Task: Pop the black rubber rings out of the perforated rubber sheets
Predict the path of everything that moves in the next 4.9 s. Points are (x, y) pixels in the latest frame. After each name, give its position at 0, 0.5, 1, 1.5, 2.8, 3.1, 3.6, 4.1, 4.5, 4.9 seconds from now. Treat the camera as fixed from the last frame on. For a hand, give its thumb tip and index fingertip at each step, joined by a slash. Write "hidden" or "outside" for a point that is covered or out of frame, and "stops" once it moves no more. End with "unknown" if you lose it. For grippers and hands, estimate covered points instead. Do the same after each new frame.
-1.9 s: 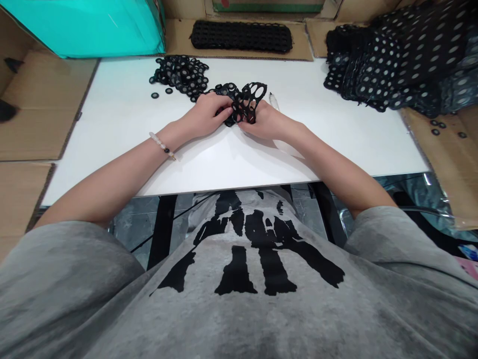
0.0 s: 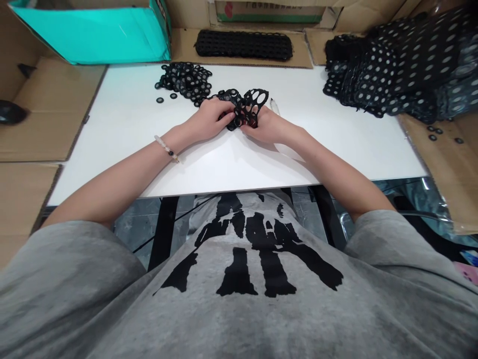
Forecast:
black perforated rubber sheet: (242, 109) (241, 109) (241, 108) (242, 107) (231, 104) (231, 105) (237, 105) (239, 101) (239, 100) (244, 102)
left hand: (235, 116)/(235, 120) (236, 116)/(235, 120) (236, 116)/(234, 122) (235, 116)/(229, 119) (190, 74)/(188, 77) (201, 93)/(199, 99) (233, 121)/(233, 117) (230, 111)/(227, 112) (229, 111)/(226, 110) (235, 123)/(233, 109)
right hand: (238, 129)/(241, 126) (234, 129)/(239, 127) (232, 124)/(238, 124) (226, 117)/(241, 119) (226, 114)/(231, 120) (230, 117)/(228, 119) (232, 119)/(232, 125) (228, 117)/(235, 123) (226, 113)/(234, 119) (233, 115)/(238, 116)

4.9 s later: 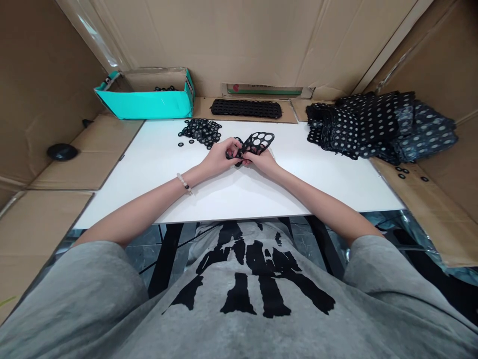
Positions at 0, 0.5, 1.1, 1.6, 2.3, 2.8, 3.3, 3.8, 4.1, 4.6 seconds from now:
black perforated rubber sheet: (248, 147) (249, 144) (245, 143) (245, 145) (242, 146) (240, 149) stops
left hand: (240, 161)/(239, 151) (240, 164)/(243, 154) (224, 154)/(237, 132) (241, 151)/(242, 138) (233, 144)/(235, 142) (223, 134)/(223, 129) (210, 131)/(209, 134) (240, 156)/(242, 151) (242, 159)/(240, 156) (240, 152)/(239, 155)
right hand: (239, 155)/(243, 157) (251, 161)/(250, 148) (246, 152)/(251, 145) (242, 148)/(242, 148) (243, 132)/(245, 142) unknown

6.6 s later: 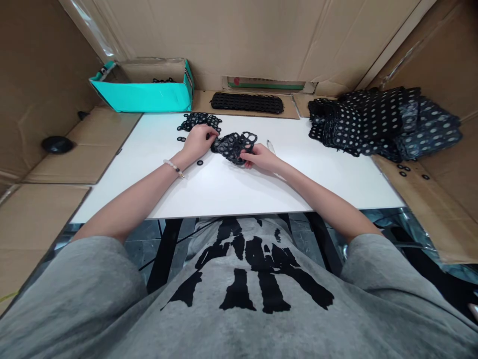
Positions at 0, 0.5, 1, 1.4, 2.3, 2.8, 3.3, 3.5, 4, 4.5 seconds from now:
left hand: (215, 137)/(218, 139) (218, 136)/(218, 139) (245, 162)/(242, 153) (244, 159)/(242, 156) (242, 156)/(241, 153) (242, 156)/(242, 153) (242, 157)/(242, 156) (241, 157)/(241, 157) (242, 158)/(240, 159) (241, 158)/(237, 159)
right hand: (237, 157)/(240, 159) (237, 159)/(240, 162) (241, 157)/(242, 160) (244, 160)/(245, 158) stops

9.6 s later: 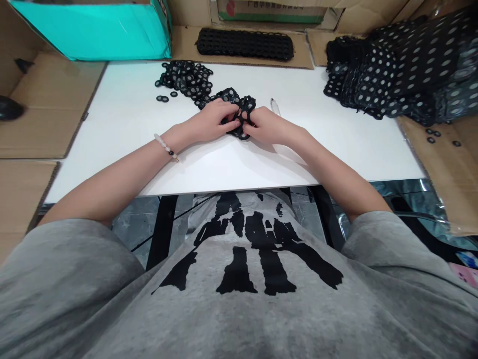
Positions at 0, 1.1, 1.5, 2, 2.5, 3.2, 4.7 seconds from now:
left hand: (240, 126)/(229, 124) (240, 119)/(234, 115) (238, 111)/(234, 115) (240, 117)/(234, 118) (239, 121)/(235, 121) (240, 120)/(235, 121) (238, 121)/(238, 123)
right hand: (239, 126)/(241, 132) (223, 112)/(241, 125) (227, 116)/(234, 127) (234, 124)/(240, 132) stops

